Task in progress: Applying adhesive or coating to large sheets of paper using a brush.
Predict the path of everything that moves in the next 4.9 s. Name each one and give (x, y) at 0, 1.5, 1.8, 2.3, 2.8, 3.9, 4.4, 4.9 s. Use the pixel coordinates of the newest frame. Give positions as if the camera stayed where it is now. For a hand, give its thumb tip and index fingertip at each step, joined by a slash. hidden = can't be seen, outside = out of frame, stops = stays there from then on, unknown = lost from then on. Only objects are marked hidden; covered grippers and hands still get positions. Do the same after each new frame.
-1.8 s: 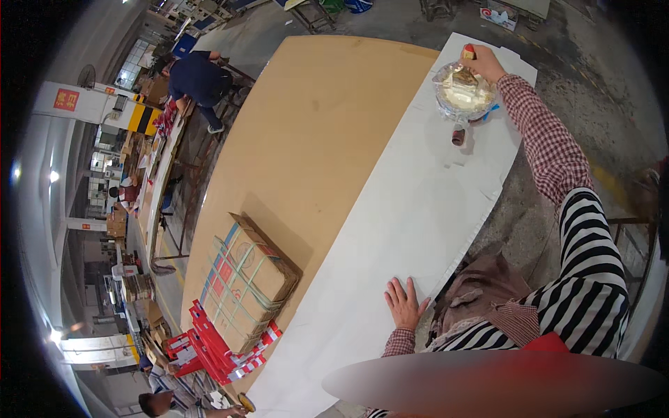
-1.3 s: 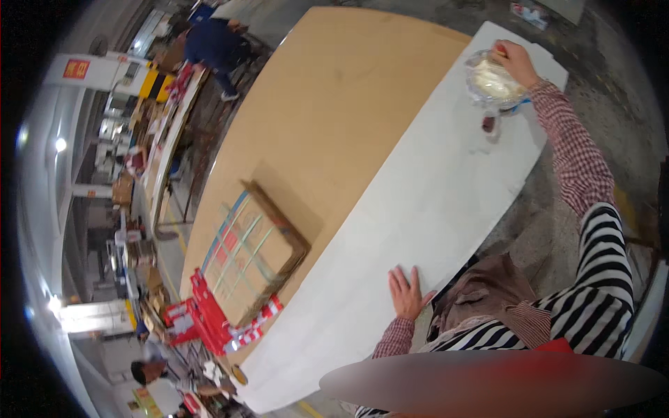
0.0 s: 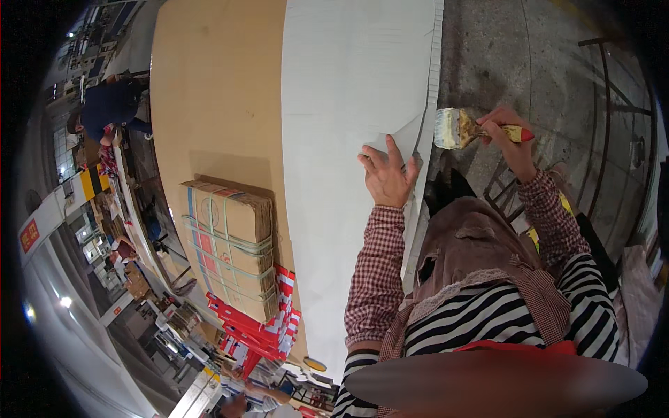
wide brush with red-tipped yellow handle: (476, 130) (467, 136) (465, 152) (465, 167) (457, 182) (448, 237) (442, 248) (442, 257)
left hand: (411, 158)/(387, 138) (414, 174)/(390, 155) (408, 173)/(390, 154) (414, 195)/(386, 179) (405, 193)/(391, 176) (413, 226)/(390, 210) (397, 234)/(383, 219) (400, 254)/(378, 242)
right hand: (490, 125)/(485, 127) (473, 142)/(472, 134) (472, 164)/(472, 157) (472, 172)/(470, 166) (460, 189)/(459, 185) (452, 242)/(452, 237) (443, 253)/(444, 249) (444, 263)/(445, 259)

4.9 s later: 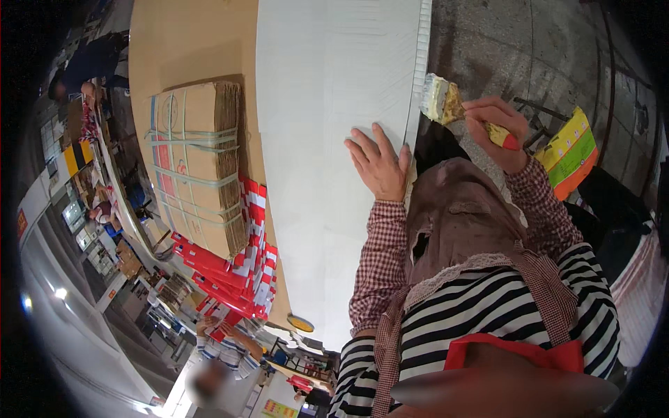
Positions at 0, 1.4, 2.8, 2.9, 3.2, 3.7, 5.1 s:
wide brush with red-tipped yellow handle: (465, 112) (449, 154) (494, 161) (500, 148) (500, 23) hidden hidden
left hand: (401, 145)/(372, 125) (386, 160)/(373, 144) (392, 177)/(368, 159) (389, 181)/(366, 164) (365, 184)/(351, 173) (321, 110)/(304, 103) unknown
right hand: (470, 121)/(470, 115) (453, 160)/(452, 156) (503, 162)/(501, 158) (511, 150)/(508, 146) (518, 22)/(510, 18) unknown

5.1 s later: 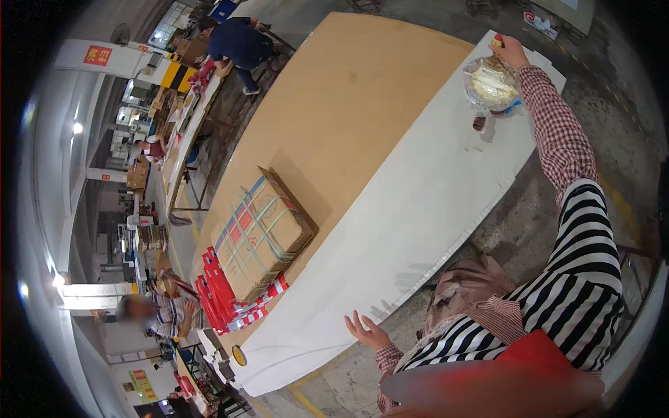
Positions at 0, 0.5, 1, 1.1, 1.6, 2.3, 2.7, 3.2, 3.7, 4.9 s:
wide brush with red-tipped yellow handle: (495, 57) (493, 71) (504, 65) (517, 62) (494, 228) (378, 370) (363, 376) (367, 363) stops
right hand: (487, 44)/(493, 42) (489, 63)/(491, 58) (505, 47)/(508, 50) (525, 47)/(523, 51) (534, 253)/(521, 238) (392, 382)/(387, 379) (376, 387)/(371, 381) (374, 365)/(371, 364) (368, 362)/(366, 361) (368, 363)/(367, 361)

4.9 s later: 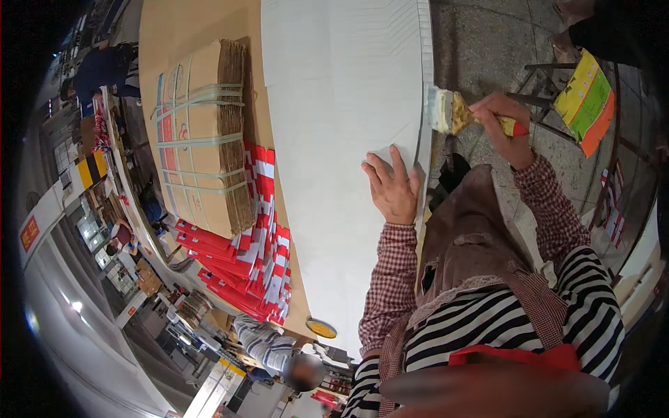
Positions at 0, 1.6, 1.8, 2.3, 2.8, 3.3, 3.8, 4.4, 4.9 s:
wide brush with red-tipped yellow handle: (473, 116) (469, 194) (463, 189) (454, 209) (451, 216) (452, 242) (444, 250) (444, 259) (437, 269)
left hand: (412, 167)/(391, 148) (414, 200)/(384, 187) (413, 205)/(388, 188) (407, 201)/(387, 183) (404, 221)/(388, 206) (414, 228)/(392, 213) (398, 236)/(387, 223) (405, 253)/(386, 239) (399, 250)/(388, 237)
right hand: (485, 109)/(479, 112) (475, 195)/(473, 193) (469, 191)/(467, 189) (461, 210)/(458, 209) (455, 217)/(453, 216) (457, 243)/(456, 241) (449, 251)/(447, 248) (449, 260)/(447, 258) (441, 271)/(440, 268)

